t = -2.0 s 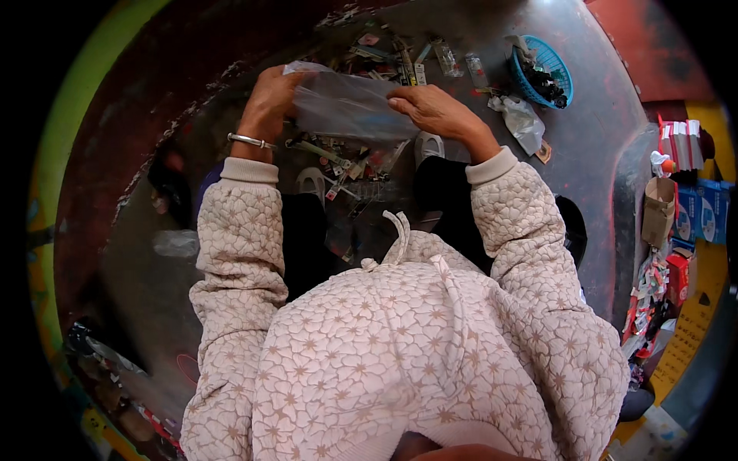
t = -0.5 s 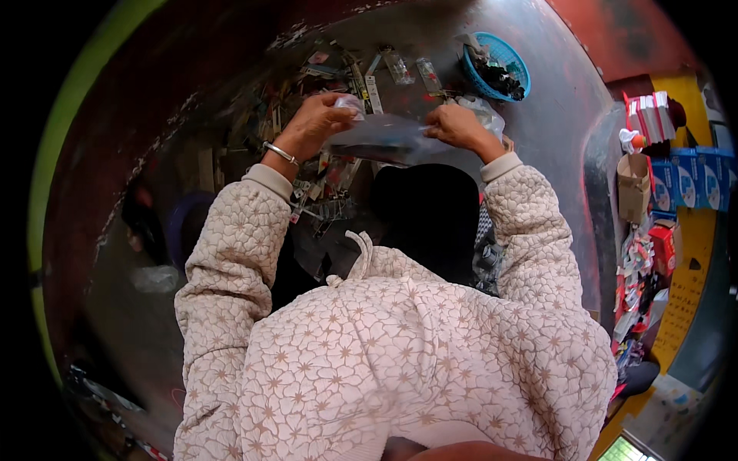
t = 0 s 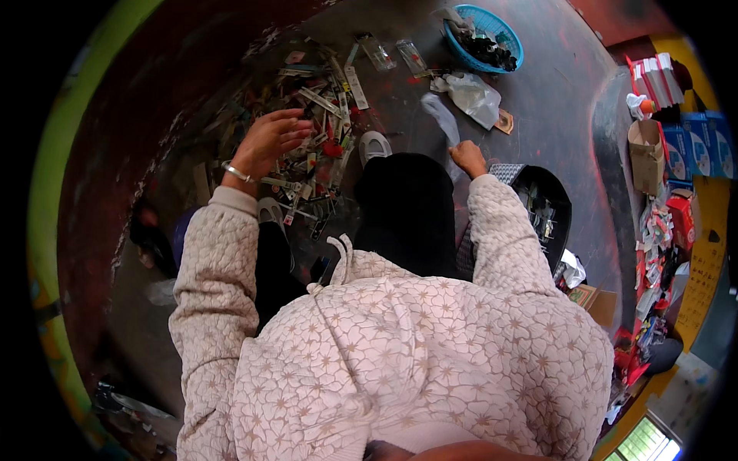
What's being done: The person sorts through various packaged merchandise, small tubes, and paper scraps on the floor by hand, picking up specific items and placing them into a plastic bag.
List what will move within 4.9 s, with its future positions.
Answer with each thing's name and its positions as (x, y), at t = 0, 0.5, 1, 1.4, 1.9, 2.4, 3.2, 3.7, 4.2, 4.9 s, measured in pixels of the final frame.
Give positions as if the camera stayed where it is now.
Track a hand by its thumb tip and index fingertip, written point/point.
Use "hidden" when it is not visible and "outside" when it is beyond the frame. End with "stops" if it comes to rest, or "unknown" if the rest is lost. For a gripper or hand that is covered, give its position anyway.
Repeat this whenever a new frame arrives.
clear plastic bag: (443, 124) (455, 168) hidden hidden hidden hidden (436, 145) stops
crumpled whitish rag: (297, 118) (297, 118) (297, 118) (297, 118) (297, 118) (239, 124) (190, 144) (276, 123) hidden hidden
left hand: (294, 118)/(302, 111) (256, 179)/(264, 173) (187, 158)/(195, 151) (149, 177)/(154, 188) (165, 188)/(168, 197) (171, 189)/(175, 196) (191, 174)/(202, 163) (209, 179)/(222, 172) (218, 182)/(232, 177) (221, 183)/(233, 177)
right hand: (450, 149)/(457, 151) (464, 163)/(466, 162) (461, 156)/(462, 150) (317, 105)/(326, 98) (315, 146)/(302, 143) (256, 118)/(257, 126) (195, 168)/(194, 170) (281, 119)/(287, 117) (309, 129)/(310, 127) (299, 141)/(306, 135)

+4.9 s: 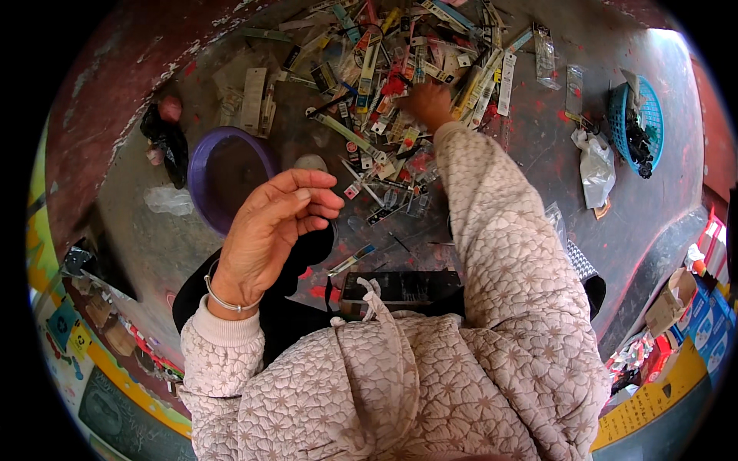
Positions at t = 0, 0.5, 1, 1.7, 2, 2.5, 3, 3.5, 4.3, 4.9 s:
crumpled whitish rag: hidden (446, 95) (459, 104) (477, 116) (500, 125) (440, 243) hidden hidden hidden hidden
clear refill packet with blue end: hidden hidden (441, 60) (448, 69) (429, 44) (314, 145) (288, 164) (249, 226) (248, 226) (233, 220)
right hand: (408, 101)/(419, 98) (441, 86)/(443, 86) (434, 84)/(445, 83) (465, 101)/(469, 102) (455, 95)/(459, 108) (376, 202)/(378, 191) (438, 140)/(444, 134) (412, 188)/(415, 181) (425, 117)/(427, 111) (405, 176)/(406, 173)

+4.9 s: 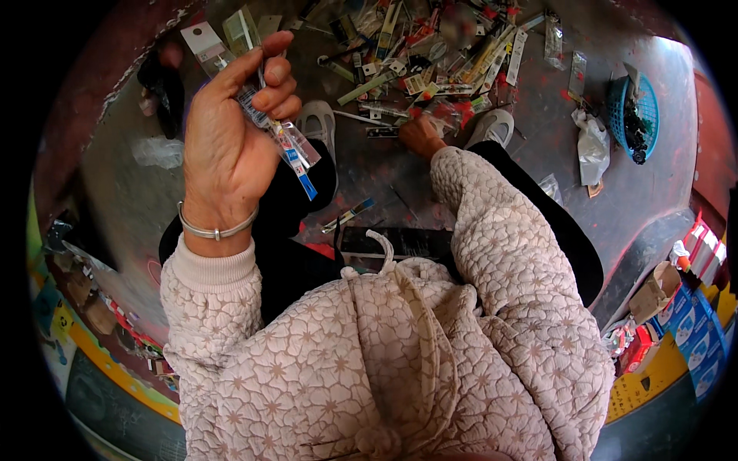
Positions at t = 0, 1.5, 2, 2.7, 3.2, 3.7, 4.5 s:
crumpled whitish rag: hidden hidden (573, 115) (579, 116) (610, 126) (602, 130) (606, 144)
clear refill packet with blue end: (261, 113) (276, 95) (426, 44) (510, 28) (525, 25) (528, 26) outside
black patterned refill packet: hidden hidden (548, 44) (506, 103) (502, 109) (498, 120) (464, 58)
pale green refill packet: hidden hidden hidden hidden (587, 86) (573, 101) (580, 117)
slim pen with purple end: hidden hidden (509, 172) (604, 44) (590, 59) (575, 76) (499, 26)
left hand: (260, 50)/(292, 36) (279, 25)/(316, 15) (487, 9)/(498, 16) (529, 60)/(533, 83) (555, 119)/(557, 93) (555, 111)/(556, 104) (498, 2)/(522, 13)
right hand: (410, 133)/(410, 130) (451, 63)/(459, 60) (550, 73)/(533, 48) (622, 55)/(590, 53) (630, 83)/(609, 63) (613, 81)/(607, 69) (617, 94)/(608, 84)

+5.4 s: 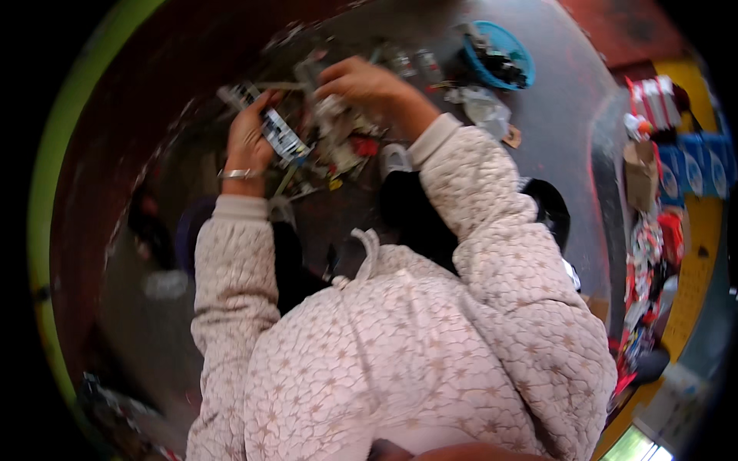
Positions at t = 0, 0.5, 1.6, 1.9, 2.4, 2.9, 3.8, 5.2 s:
crumpled whitish rag: (337, 121) (354, 92) (352, 96) (349, 49) (373, 41) (310, 155) (332, 156) (350, 148)
clear refill packet with blue end: (259, 115) (246, 125) (275, 91) (272, 94) (276, 91) (236, 98) (233, 86) (236, 96)
black patterned refill packet: (274, 127) (252, 124) (287, 90) (286, 97) (291, 98) (250, 96) (266, 117) (269, 131)
pale green refill packet: (314, 98) (348, 93) (320, 115) (318, 116) (325, 124) (287, 101) (295, 106) (293, 107)
left hand: (267, 92)/(273, 88) (240, 93)/(249, 90) (314, 95)/(308, 104) (314, 98)/(308, 105) (322, 104)/(319, 109) (281, 93)/(281, 93) (240, 72)/(280, 68) (261, 75)/(284, 83)
right hand: (321, 97)/(321, 96) (344, 70)/(342, 74) (328, 61)/(329, 65) (356, 28)/(356, 30) (375, 19)/(384, 22) (309, 149)/(307, 142) (306, 131)/(314, 142) (307, 131)/(313, 141)

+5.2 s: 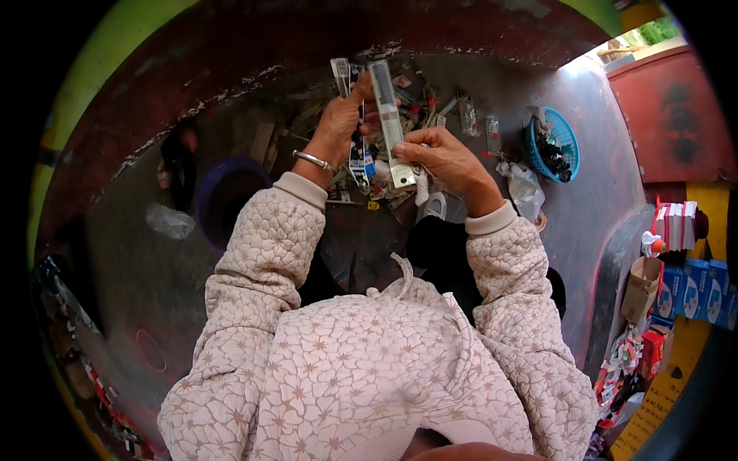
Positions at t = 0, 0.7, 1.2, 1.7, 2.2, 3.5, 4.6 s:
crumpled whitish rag: (423, 181) (453, 101) (478, 113) (450, 129) (452, 88) (428, 153) hidden
clear refill packet with blue end: (344, 86) (381, 101) (371, 105) (388, 107) (385, 112) (342, 100) (321, 82)
black patterned refill packet: (357, 133) (391, 115) (384, 115) (399, 120) (396, 125) (354, 106) hidden
pale green refill packet: (391, 123) (410, 142) (404, 139) (408, 141) (410, 147) (378, 117) (363, 115)
left hand: (376, 81)/(388, 98) (415, 135)/(410, 132) (408, 129)/(411, 127) (417, 133)/(427, 132) (412, 145)/(423, 136) (374, 109)/(380, 111) (353, 94)/(358, 102)
right hand: (395, 150)/(393, 160) (465, 86)/(468, 88) (489, 93)/(490, 92) (446, 96)/(442, 100) (460, 86)/(467, 87) (416, 122)/(420, 131) (378, 153)/(384, 144)

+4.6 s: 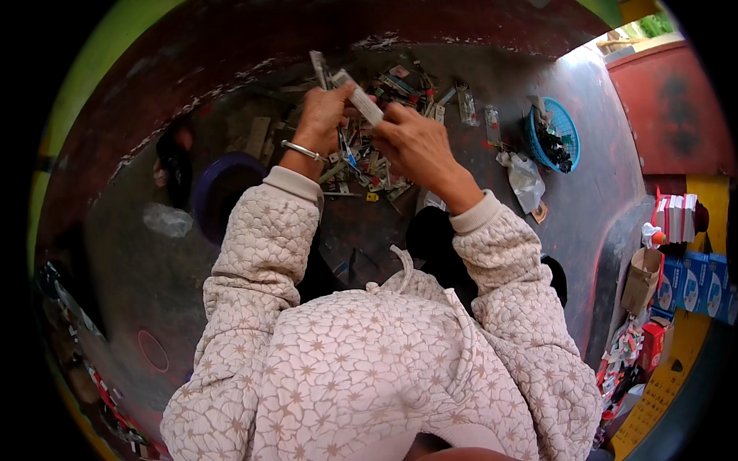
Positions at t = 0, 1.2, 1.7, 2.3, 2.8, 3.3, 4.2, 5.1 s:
crumpled whitish rag: hidden (448, 107) (445, 128) (433, 133) (429, 112) (448, 126) (425, 145) (411, 125)
clear refill packet with blue end: (319, 71) (317, 72) (359, 79) (391, 92) (396, 100) (389, 103) (390, 109) (374, 141)
black patterned refill packet: hidden hidden (372, 84) (402, 102) (407, 111) (362, 173) (363, 185) (395, 167)
pale green refill packet: (363, 104) (364, 94) (399, 111) (405, 133) (400, 150) (411, 138) (387, 168) (393, 113)
left hand: (352, 82)/(358, 91) (358, 80)/(359, 86) (395, 94)/(402, 98) (419, 118)/(423, 121) (421, 129)/(423, 133) (407, 113)/(422, 131) (413, 122)/(415, 131) (406, 132)/(404, 120)
right hand: (379, 143)/(385, 134) (458, 78)/(452, 93) (447, 80)/(427, 91) (419, 92)/(426, 97) (435, 76)/(443, 78) (437, 89)/(435, 93) (412, 101)/(415, 101) (416, 90)/(420, 89)

